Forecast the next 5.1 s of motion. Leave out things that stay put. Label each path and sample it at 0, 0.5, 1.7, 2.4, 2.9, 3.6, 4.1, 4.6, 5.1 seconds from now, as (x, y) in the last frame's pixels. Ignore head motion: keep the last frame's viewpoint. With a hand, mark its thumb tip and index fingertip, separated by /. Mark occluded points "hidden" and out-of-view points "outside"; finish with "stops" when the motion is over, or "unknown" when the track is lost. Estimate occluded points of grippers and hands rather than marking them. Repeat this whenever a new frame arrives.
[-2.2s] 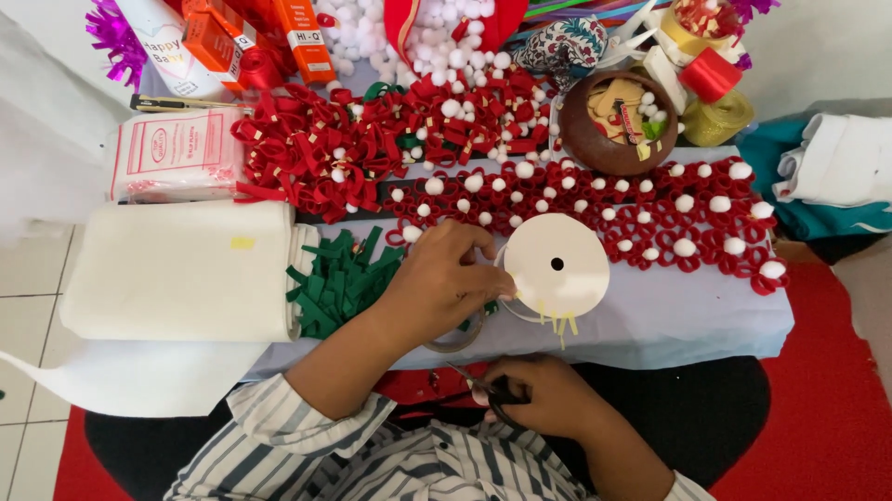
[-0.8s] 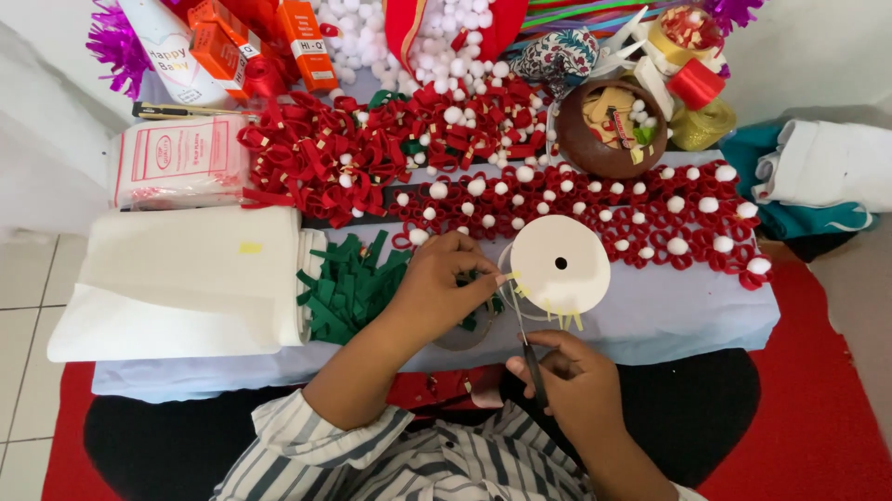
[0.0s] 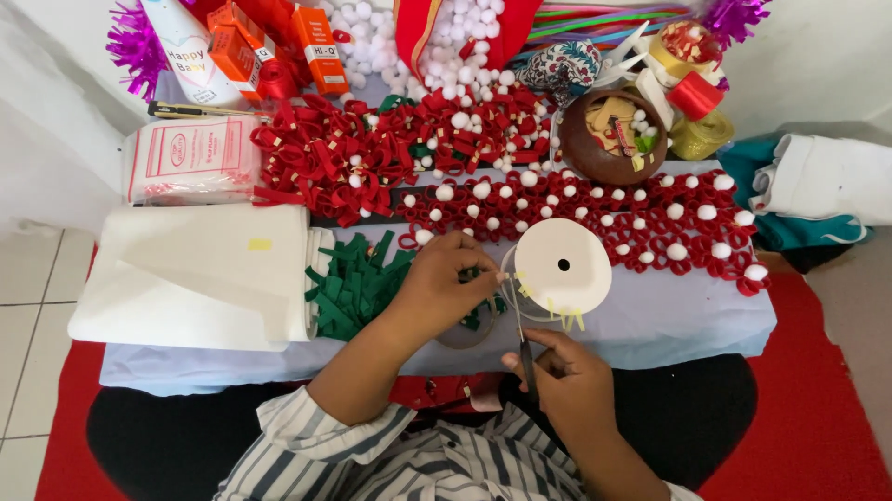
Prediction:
black-handled scissors: (525, 355) (510, 365) (602, 345) (576, 365) (558, 378) (554, 376) (545, 357) stops
small yellow tape strip: hidden hidden (548, 305) (535, 301) (528, 310) (525, 311) (521, 293) (523, 305) (526, 315)
left hand: (497, 279)/(491, 280) (507, 266)/(498, 270) (548, 319)/(534, 322) (520, 311)/(524, 313) (508, 322)/(515, 312) (507, 324)/(513, 315) (512, 309)/(514, 290) (527, 325)/(533, 299) (529, 325)/(533, 298)
right hand: (507, 364)/(521, 335) (495, 392)/(510, 354) (573, 351)/(605, 326) (560, 390)/(573, 349) (542, 400)/(555, 355) (536, 393)/(549, 352) (536, 374)/(554, 342) (534, 375)/(552, 344) (531, 378)/(547, 344)

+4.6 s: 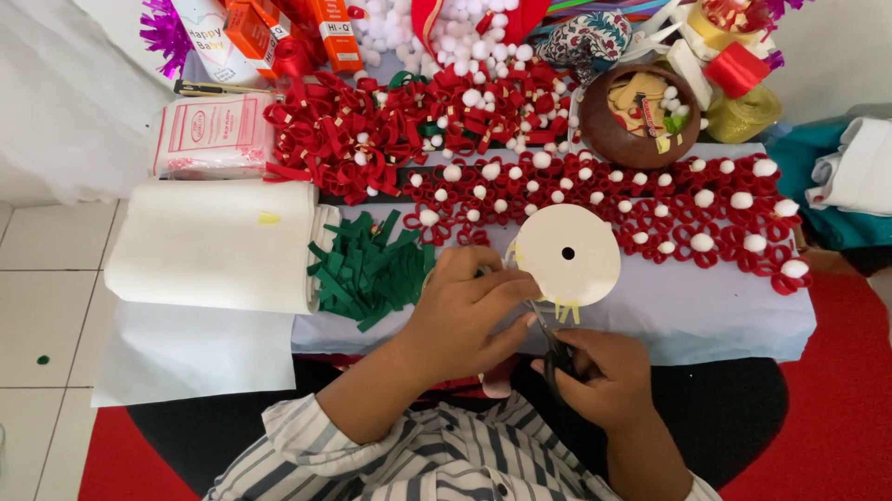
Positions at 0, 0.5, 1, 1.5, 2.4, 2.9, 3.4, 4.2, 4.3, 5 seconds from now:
black-handled scissors: (553, 351) (551, 353) (528, 360) (523, 365) (520, 368) (520, 367) (518, 391) (509, 390) (509, 390) (511, 368)
small yellow tape strip: (525, 294) (528, 305) (513, 246) (516, 248) (514, 248) (514, 239) hidden hidden hidden hidden
small yellow tape strip: hidden hidden hidden hidden hidden hidden (560, 312) (554, 314) (554, 314) (510, 296)
left hand: (528, 315)/(535, 289) (531, 315)/(536, 288) (507, 244)/(510, 243) (509, 240)/(512, 240) (512, 237)/(497, 237) (508, 217)/(494, 222) (541, 332)/(541, 322) (543, 318)/(541, 318) (542, 317)/(541, 319) (496, 307)/(498, 305)
right hand: (540, 366)/(560, 335) (538, 369)/(556, 335) (525, 386)/(533, 354) (520, 388)/(528, 356) (507, 391)/(521, 365) (509, 394)/(521, 362) (530, 408)/(506, 382) (516, 413)/(499, 392) (521, 410)/(500, 389) (514, 396)/(502, 357)

